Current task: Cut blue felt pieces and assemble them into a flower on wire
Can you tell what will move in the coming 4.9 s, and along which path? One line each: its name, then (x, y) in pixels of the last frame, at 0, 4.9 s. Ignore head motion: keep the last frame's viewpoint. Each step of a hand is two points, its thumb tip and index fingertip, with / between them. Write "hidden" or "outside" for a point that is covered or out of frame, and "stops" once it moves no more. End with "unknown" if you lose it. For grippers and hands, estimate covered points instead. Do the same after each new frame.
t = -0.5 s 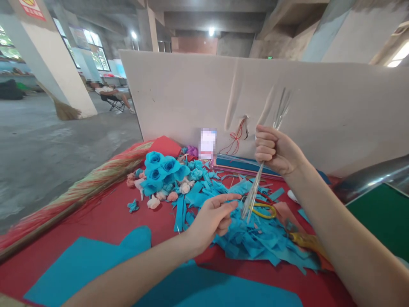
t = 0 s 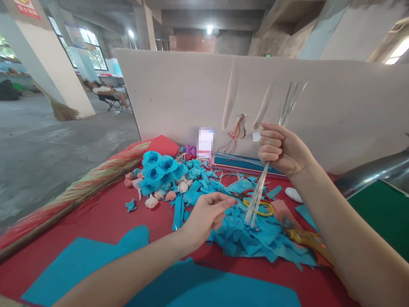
bundle of silver wires: (271, 154) (249, 158)
right hand: (261, 123)/(279, 138) (275, 162)/(276, 159)

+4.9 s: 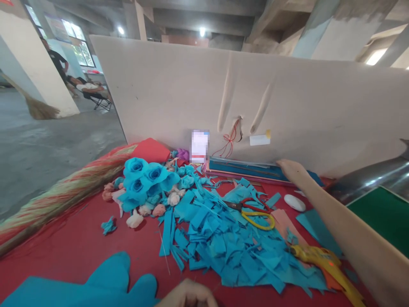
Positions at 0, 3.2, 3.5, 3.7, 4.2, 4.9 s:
scissors with yellow and red handles: (249, 213) (248, 211) (262, 204) (269, 196) (316, 178) (310, 209)
right hand: (274, 169)/(274, 165) (250, 212)/(249, 206) (259, 205)/(258, 202) (260, 202)/(258, 199) (284, 180)/(280, 180) (268, 211)/(262, 198)

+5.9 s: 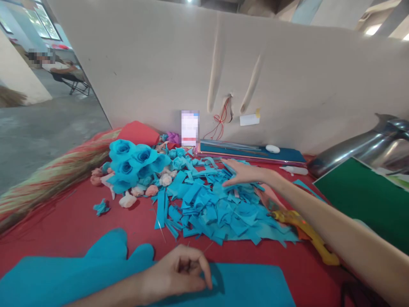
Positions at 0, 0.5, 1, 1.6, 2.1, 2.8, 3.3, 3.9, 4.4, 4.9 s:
pile of blue felt scraps: (224, 203) (230, 201) (222, 202) (236, 200) (234, 192) (236, 161) (226, 176) stops
yellow glue gun: (300, 227) (300, 227) (300, 227) (300, 227) (300, 227) (300, 227) (300, 227) (301, 222) (313, 197) (305, 193)
short thin wire: (208, 246) (205, 248) (204, 250) (200, 253) (200, 255) (204, 252) (208, 252) (213, 258) stops
left hand: (212, 286)/(210, 292) (210, 287)/(211, 293) (204, 289)/(208, 295) (199, 291)/(204, 298) (199, 295)/(202, 303) (205, 290)/(207, 299) (213, 298)/(210, 303) outside/(215, 306) outside (222, 305)/(217, 306)
right hand: (222, 177)/(218, 166) (227, 160)/(226, 159) (196, 208)/(188, 186) (221, 179)/(218, 161) (229, 204)/(222, 193) (229, 147)/(231, 144) (260, 176)/(261, 178) (306, 232)/(308, 235) (316, 215)/(319, 211) (307, 202)/(311, 201)

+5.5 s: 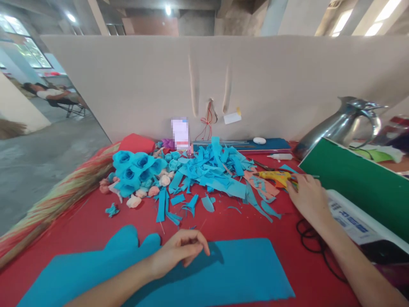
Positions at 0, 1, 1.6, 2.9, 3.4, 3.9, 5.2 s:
short thin wire: hidden (214, 197) hidden (197, 228) (196, 228) (196, 227) hidden
small blue felt petal: hidden hidden hidden (172, 243) (172, 243) (173, 241) (224, 180)
left hand: (205, 243)/(207, 255) (156, 203)/(164, 212) (171, 244)/(178, 244) (172, 245)/(178, 240) (175, 245)/(178, 244) (172, 236)/(172, 239) (222, 184)/(233, 181)
right hand: (286, 181)/(287, 179) (218, 211)/(218, 217) (200, 226)/(200, 235) (209, 240)/(206, 244) stops

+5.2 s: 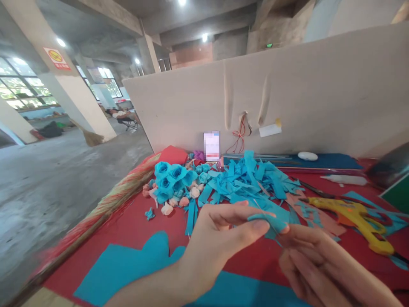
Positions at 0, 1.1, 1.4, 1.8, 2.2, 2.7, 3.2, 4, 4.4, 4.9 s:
small blue felt petal: (272, 219) (263, 231) (264, 230) (265, 228) (265, 226) (265, 227) (265, 235) (275, 233) (278, 233) (283, 235)
left hand: (269, 221)/(285, 222) (269, 229)/(277, 232) (270, 228)/(278, 229) (268, 226)/(275, 227) (266, 224)/(276, 222) (263, 219)/(277, 223) (262, 222)/(272, 226) (268, 235)/(262, 235) (269, 235)/(264, 236) (273, 237)/(271, 241)

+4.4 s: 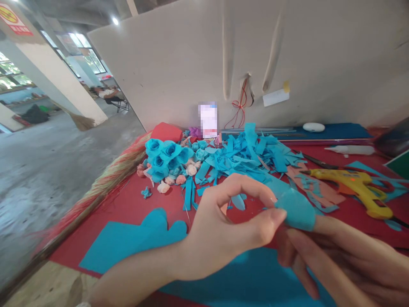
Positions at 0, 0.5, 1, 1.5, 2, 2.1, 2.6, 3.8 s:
small blue felt petal: (296, 209) (302, 210) (302, 210) (280, 225) (270, 215) (269, 215) (268, 216) (264, 215)
left hand: (282, 211)/(275, 213) (290, 215)/(286, 220) (291, 215)/(287, 220) (252, 168)/(285, 218) (267, 205)/(280, 215) (261, 205)/(278, 214) (268, 202)/(277, 216) (263, 198)/(264, 208)
right hand: (289, 232)/(284, 240) (290, 232)/(274, 243) (292, 226)/(287, 248) (287, 228)/(272, 229) (286, 226)/(275, 226) (287, 227)/(277, 226) (286, 221)/(272, 221) (281, 220)/(271, 224)

